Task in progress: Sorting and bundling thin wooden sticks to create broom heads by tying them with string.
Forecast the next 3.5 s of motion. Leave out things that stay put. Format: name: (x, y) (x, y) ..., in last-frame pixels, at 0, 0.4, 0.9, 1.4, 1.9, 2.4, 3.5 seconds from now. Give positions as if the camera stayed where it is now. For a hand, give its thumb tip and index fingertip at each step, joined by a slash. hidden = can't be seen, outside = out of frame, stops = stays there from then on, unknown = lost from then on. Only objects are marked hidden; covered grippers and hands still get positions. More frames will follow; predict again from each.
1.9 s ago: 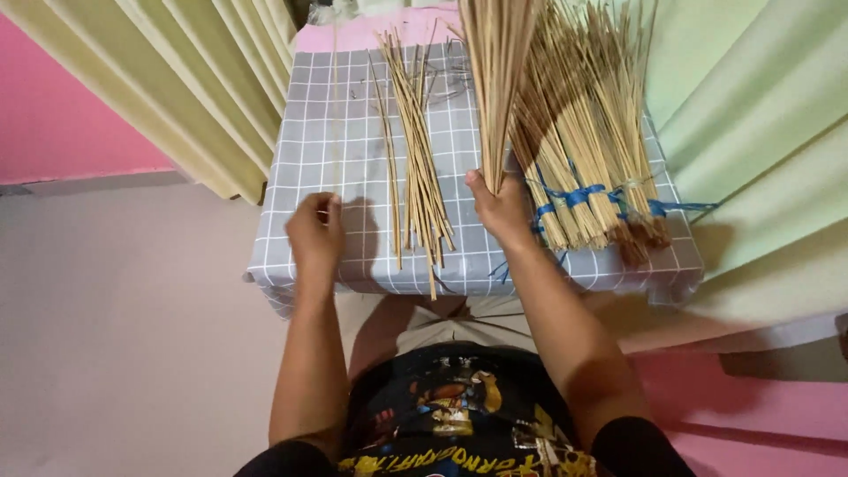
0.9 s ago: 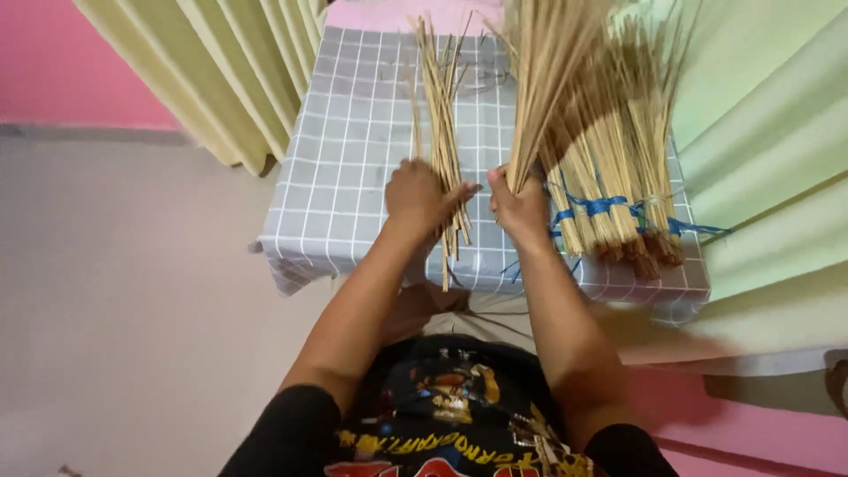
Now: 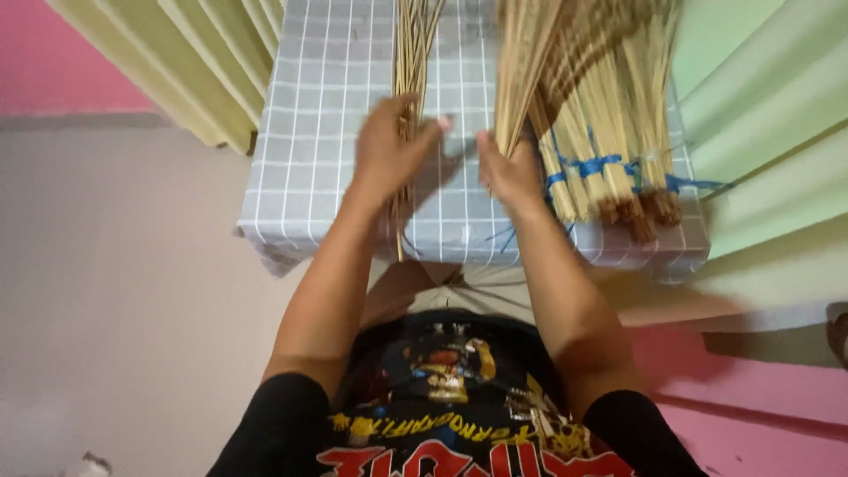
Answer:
bundle of thin wooden sticks: (521, 60) (478, 2) (229, 31) (173, 203) (212, 118) (279, 118) (228, 113)
left hand: (445, 128)/(420, 97) (513, 75)/(491, 110) (404, 109)/(407, 142) (326, 201)/(337, 242) (370, 292)/(392, 255) (426, 245)/(427, 233) (339, 122)/(332, 116)
right hand: (483, 132)/(483, 152) (447, 169)/(442, 175) (433, 203)/(429, 200) (384, 265)/(403, 251) (398, 295)/(428, 319) (405, 279)/(411, 292) (470, 57)/(462, 34)

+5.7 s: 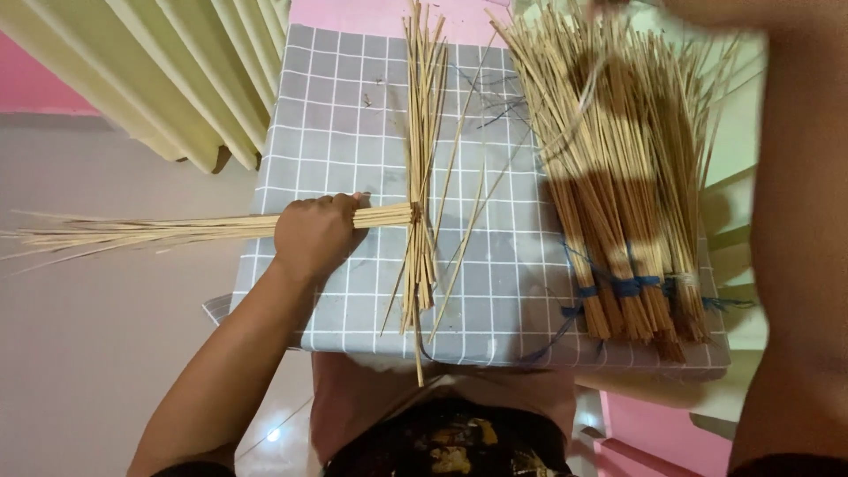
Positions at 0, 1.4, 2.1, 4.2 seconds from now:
bundle of thin wooden sticks: (219, 228) (229, 231) (231, 230) (237, 224)
pale string: hidden (467, 177) (518, 205) (606, 195)
left hand: (355, 213)/(345, 215) (360, 216)/(352, 212) (353, 221)/(362, 204) (358, 222)/(353, 209)

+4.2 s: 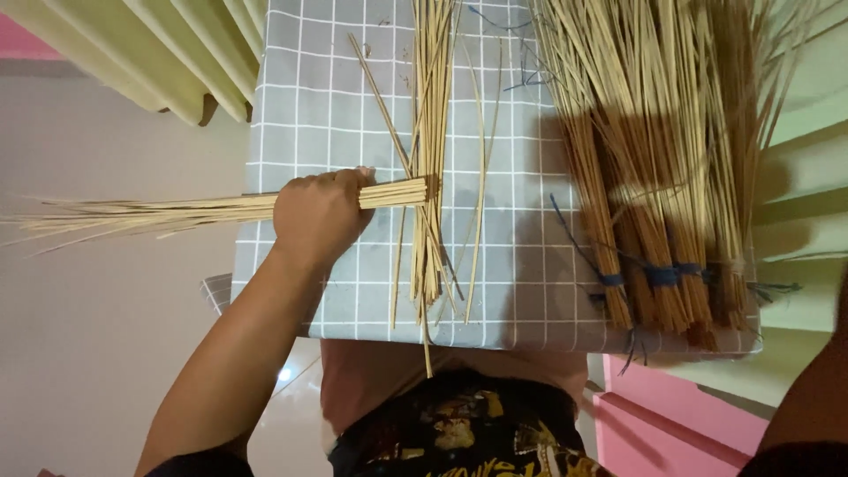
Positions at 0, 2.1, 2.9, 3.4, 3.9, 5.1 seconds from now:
bundle of thin wooden sticks: (225, 209) (230, 217) (201, 251) (249, 265) (403, 378) (373, 358)
blue plastic string: hidden hidden (522, 279) (514, 349) (569, 408) (587, 379)
pale string: (662, 186) (666, 142) stops
left hand: (363, 201)/(356, 187) (362, 165)/(342, 182) (412, 181)/(384, 207) (473, 260)/(448, 248) (634, 476)/(558, 385) (587, 385)/(545, 357)
right hand: (690, 96)/(673, 117) (824, 165)/(796, 149) (476, 240)/(483, 210) (569, 341)/(544, 335) (618, 368)/(594, 361) (633, 378)/(614, 372)

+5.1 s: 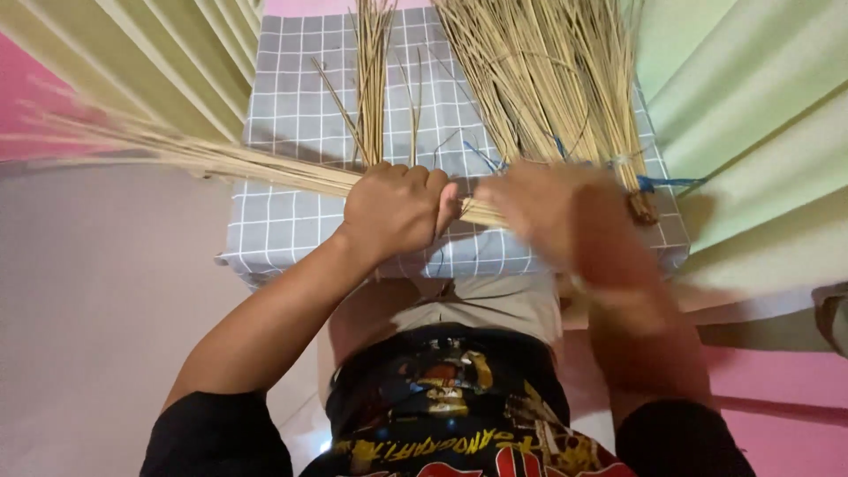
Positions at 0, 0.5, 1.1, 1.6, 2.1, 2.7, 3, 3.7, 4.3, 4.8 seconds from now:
bundle of thin wooden sticks: (285, 170) (289, 176) (282, 178) (270, 181) (261, 181) (260, 176) (266, 179) (263, 184) (282, 200) (407, 129)
blue plastic string: (465, 208) (458, 212) (454, 213) (440, 208) (440, 198) (442, 200) (444, 204) (439, 209) (448, 219) hidden
left hand: (450, 195)/(431, 196) (451, 194)/(431, 198) (444, 195)/(425, 199) (433, 191)/(412, 195) (427, 181)/(408, 185) (427, 185)/(409, 188) (433, 191)/(413, 195) (427, 193)/(410, 198) (438, 201)/(419, 214) (508, 221)/(508, 188)
right hand: (499, 200)/(495, 210) (489, 242)/(471, 231) (478, 221)/(471, 224) (458, 258)/(436, 249) (419, 281)/(420, 282) (443, 240)/(442, 256) (458, 234)/(445, 233) (457, 242)/(443, 241) (453, 258)/(444, 251) (498, 244)/(486, 249)

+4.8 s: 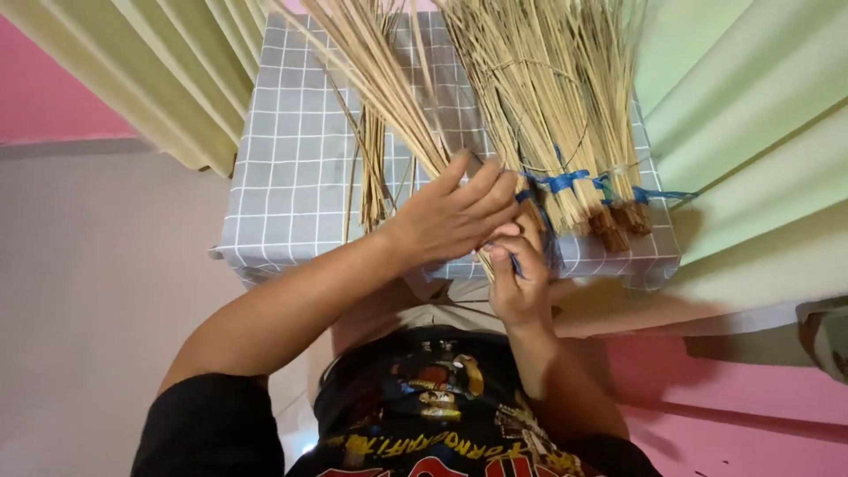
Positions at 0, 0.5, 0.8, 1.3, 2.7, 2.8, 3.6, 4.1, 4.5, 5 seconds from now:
bundle of thin wooden sticks: (411, 126) (472, 121) (434, 141) (416, 138) (423, 154) (426, 155) (427, 159) stops
left hand: (508, 221)/(509, 188) (521, 217)/(498, 209) (487, 207)/(477, 224) (475, 247)/(455, 234) (442, 234)/(446, 227) (440, 236)/(445, 228) (437, 237)/(444, 217) (445, 243)/(456, 233) (436, 247)/(444, 230) (430, 236)/(422, 210)
right hand: (498, 244)/(485, 249) (495, 244)/(483, 247) (476, 241)/(466, 254) (459, 247)/(453, 251) (453, 229)/(448, 219) (450, 229)/(445, 222) (453, 242)/(446, 246) stops

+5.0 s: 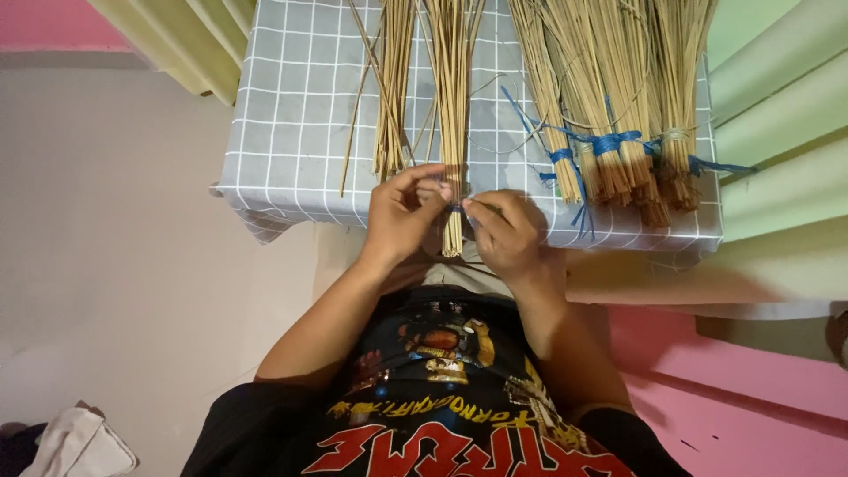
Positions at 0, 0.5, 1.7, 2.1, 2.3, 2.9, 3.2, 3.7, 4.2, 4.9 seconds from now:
bundle of thin wooden sticks: (453, 109) (459, 104) (461, 88) (435, 84) (442, 83) (458, 59) (718, 3) (699, 10) (688, 22) outside
blue plastic string: (454, 207) (472, 195) (473, 221) (489, 223) (481, 223) (507, 222) (698, 122) (704, 100) (676, 113) hidden
slim stick bundle tied with blue string: (539, 74) (539, 74) (539, 74) (539, 74) (539, 74) (539, 74) (539, 74) (539, 55) (539, 49) (531, 52)
left hand: (450, 193)/(443, 163) (419, 172)/(422, 157) (465, 170)/(470, 181) (471, 184)/(467, 178) (472, 188)/(463, 174) (491, 207)/(479, 152) (527, 167)/(531, 136) (569, 126)/(562, 125) (561, 116)/(553, 115) (424, 113)/(421, 106)
right hand: (473, 202)/(468, 206) (514, 199)/(504, 201) (465, 256)/(480, 210) (475, 248)/(492, 196) (470, 243)/(497, 183) (492, 233)/(490, 237) (669, 129)/(690, 105) (688, 114)/(716, 88) (666, 130)/(690, 105) (680, 17)/(664, 56)

